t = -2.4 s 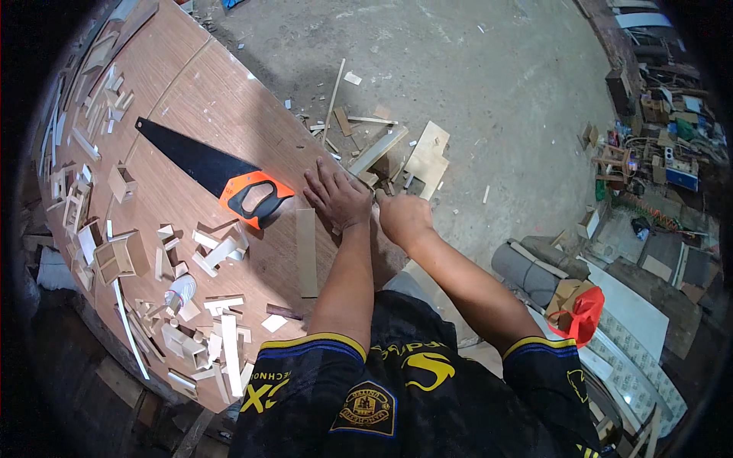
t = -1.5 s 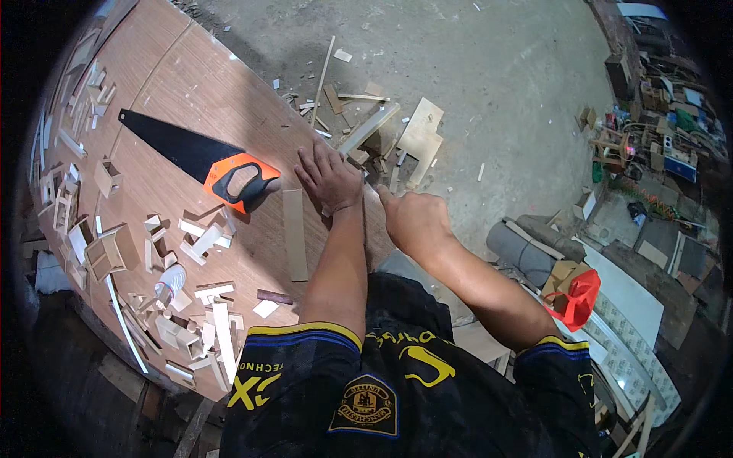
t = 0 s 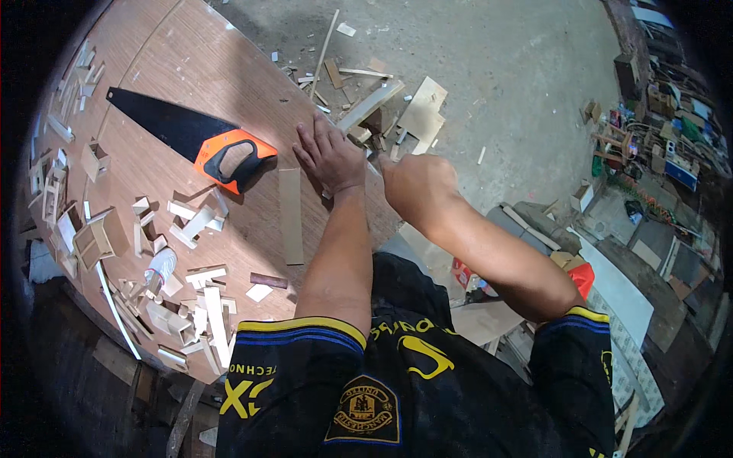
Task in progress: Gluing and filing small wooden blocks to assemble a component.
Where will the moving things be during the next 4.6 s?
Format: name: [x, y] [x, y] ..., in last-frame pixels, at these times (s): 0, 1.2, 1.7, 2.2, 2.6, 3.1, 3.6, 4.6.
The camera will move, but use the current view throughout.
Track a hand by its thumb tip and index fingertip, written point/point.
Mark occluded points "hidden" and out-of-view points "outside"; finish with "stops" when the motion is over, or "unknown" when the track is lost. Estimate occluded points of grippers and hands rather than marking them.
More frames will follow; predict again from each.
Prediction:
small thin metal file: [374, 156] [372, 154] [364, 143] [370, 146] [375, 150] [371, 144] [373, 151] [374, 141]
left hand: [342, 133]/[330, 121] [343, 135]/[330, 120] [340, 134]/[323, 114] [339, 133]/[321, 113] [343, 132]/[331, 118] [346, 133]/[337, 124] [348, 130]/[333, 114] [356, 134]/[338, 113]
right hand: [391, 172]/[387, 163] [387, 162]/[390, 166] [381, 162]/[375, 152] [376, 163]/[374, 153] [388, 174]/[387, 172] [384, 159]/[389, 161] [383, 159]/[385, 160] [389, 163]/[393, 165]

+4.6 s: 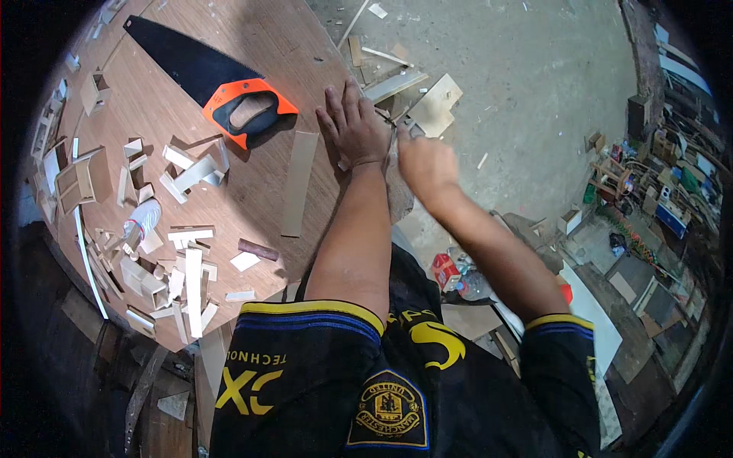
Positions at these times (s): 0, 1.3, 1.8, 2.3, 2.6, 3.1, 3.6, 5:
small thin metal file: [394, 125] [390, 141] [387, 145] [397, 135] [396, 133] [394, 132] hidden [393, 144]
left hand: [373, 115]/[359, 90] [352, 106]/[342, 97] [351, 110]/[341, 101] [360, 105]/[350, 100] [358, 112]/[347, 105] [358, 112]/[348, 106] [352, 116]/[344, 109] [352, 117]/[345, 115]
right hand: [406, 149]/[408, 152] [401, 162]/[406, 161] [402, 160]/[405, 162] [406, 153]/[408, 155] [409, 151]/[408, 155] [407, 153]/[408, 155] [409, 159]/[409, 162] [410, 169]/[405, 155]

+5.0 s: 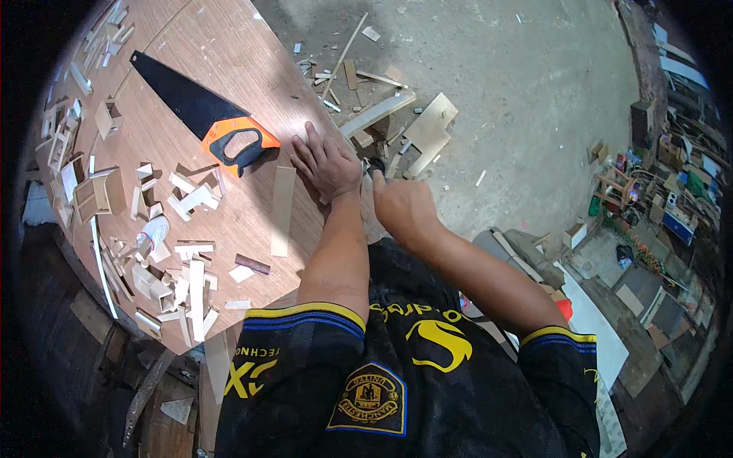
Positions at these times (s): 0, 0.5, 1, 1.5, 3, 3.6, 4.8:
left hand: [336, 142]/[330, 140] [338, 147]/[331, 146] [343, 142]/[337, 142] [344, 143]/[335, 141] [324, 127]/[316, 123] [317, 125]/[313, 123] [324, 133]/[314, 125]
right hand: [384, 190]/[382, 177] [383, 191]/[382, 182] [380, 183]/[378, 172] [385, 185]/[379, 168] [447, 281]/[442, 276] [458, 270]/[454, 267] [442, 231]/[435, 233]

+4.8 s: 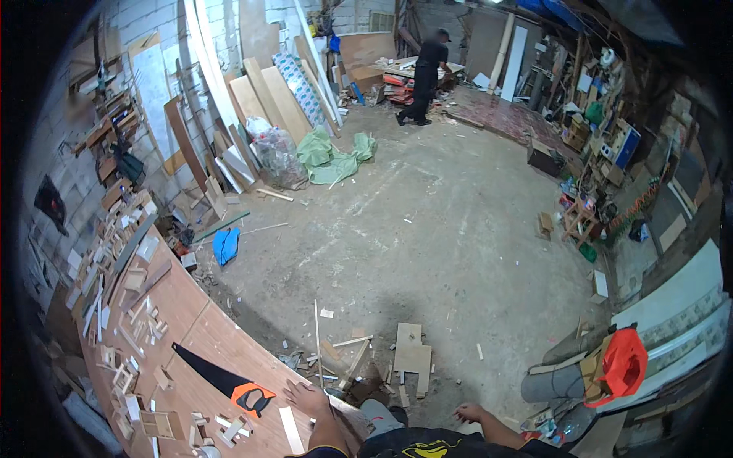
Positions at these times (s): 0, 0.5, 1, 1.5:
right hand: [454, 410]/[451, 416] [433, 395]/[439, 395] [430, 369]/[435, 372] [457, 394]/[459, 396]

